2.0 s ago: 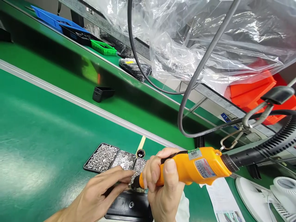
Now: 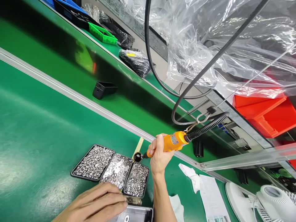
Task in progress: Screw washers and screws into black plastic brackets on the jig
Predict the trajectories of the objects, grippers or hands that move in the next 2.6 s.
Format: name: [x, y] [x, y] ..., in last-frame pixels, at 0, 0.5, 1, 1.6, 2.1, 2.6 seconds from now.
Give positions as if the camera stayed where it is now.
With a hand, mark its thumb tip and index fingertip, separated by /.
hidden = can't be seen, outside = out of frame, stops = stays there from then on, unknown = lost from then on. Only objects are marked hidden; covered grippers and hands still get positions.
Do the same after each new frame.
orange electric screwdriver: [167, 144] [166, 142] [174, 146] outside [192, 221] outside
black plastic bracket: hidden hidden [127, 219] outside outside outside
right hand: [161, 133]/[160, 138] [159, 133]/[159, 138] [166, 135]/[165, 140] [190, 210]/[177, 210] [172, 205]/[163, 206] outside

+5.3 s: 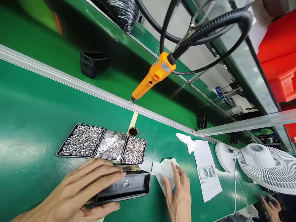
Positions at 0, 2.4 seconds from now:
black plastic bracket: [121, 187] [122, 171]
white wiping cloth: [164, 173] [152, 177]
left hand: [111, 192]/[122, 175] [116, 158]/[125, 152]
right hand: [165, 176]/[171, 163] [155, 171]/[149, 164]

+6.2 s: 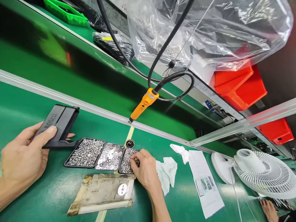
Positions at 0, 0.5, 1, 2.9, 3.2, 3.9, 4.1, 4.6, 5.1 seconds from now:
black plastic bracket: [58, 127] [59, 126] [60, 126] hidden [136, 184] [121, 192] stops

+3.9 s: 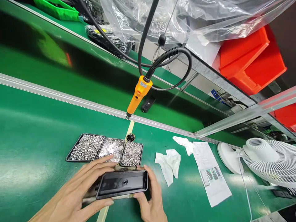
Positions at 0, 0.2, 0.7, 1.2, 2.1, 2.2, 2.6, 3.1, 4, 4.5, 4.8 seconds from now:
orange electric screwdriver: [138, 96] [138, 96] [138, 96] [138, 96] [138, 96] [138, 96] [138, 96] [138, 96] [138, 96] [136, 96] [142, 109]
left hand: [111, 195]/[113, 168] [109, 192]/[112, 168] [105, 194]/[114, 170] [110, 192]/[117, 170] [116, 150]/[116, 152] [115, 150]/[116, 152] [116, 180]/[117, 185] [105, 198]/[124, 182] [97, 148]/[97, 148] [97, 145]/[100, 150] [92, 147]/[96, 150]
right hand: [138, 191]/[146, 167] [138, 191]/[145, 167] [137, 195]/[140, 170] [145, 187]/[139, 171] [158, 151]/[148, 152] [157, 150]/[147, 151] [157, 150]/[147, 151] [155, 150]/[146, 153] [159, 146]/[150, 147] [130, 101]/[142, 92] [136, 107]/[146, 99]

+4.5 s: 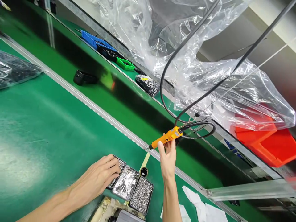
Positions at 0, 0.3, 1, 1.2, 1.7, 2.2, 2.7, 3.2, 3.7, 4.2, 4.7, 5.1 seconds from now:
orange electric screwdriver: [166, 138] [168, 150] [183, 171] [184, 174] [181, 194] [170, 190] [173, 188] [177, 192] [187, 191] [174, 164] [169, 163] [173, 164]
black plastic bracket: [129, 218] [129, 218] [129, 218] [129, 218] [129, 218] [129, 218] [129, 218] [129, 218] outside stops
left hand: [118, 171]/[117, 177] [114, 171]/[116, 176] [116, 171]/[120, 174] [120, 174]/[123, 178] [125, 202]/[121, 208] [122, 202]/[122, 212] [126, 205]/[124, 212] [124, 205]/[123, 214] [125, 219]/[133, 204] outside/[134, 208] outside/[134, 212] outside/[136, 211]
right hand: [161, 141]/[169, 134] [165, 148]/[171, 140] [177, 161]/[179, 152] [174, 165]/[174, 157] [179, 186]/[169, 186] [163, 183]/[156, 183] [159, 177]/[153, 177] [167, 179]/[161, 180] [177, 174]/[172, 176] [168, 154]/[167, 157] [161, 153]/[161, 156] [166, 153]/[166, 157]

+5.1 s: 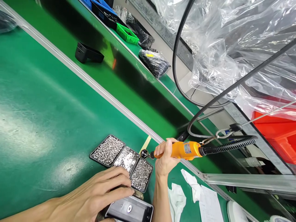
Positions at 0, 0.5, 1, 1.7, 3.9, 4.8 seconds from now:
orange electric screwdriver: [178, 150] [177, 149] [222, 218] outside [166, 115] [166, 115]
black plastic bracket: [129, 210] [129, 210] [127, 213] [125, 213] [118, 173] [123, 168]
white wiping cloth: [177, 200] [177, 200] [177, 200] hidden [122, 186] [138, 188]
left hand: [116, 217]/[134, 192] outside/[133, 193] outside/[134, 195] outside/[134, 195] [124, 152]/[132, 159] [126, 151]/[133, 157]
right hand: [171, 139]/[170, 142] [169, 138]/[169, 141] [209, 191]/[197, 186] [178, 204]/[170, 199] [126, 190]/[120, 180] [154, 183]/[150, 178]

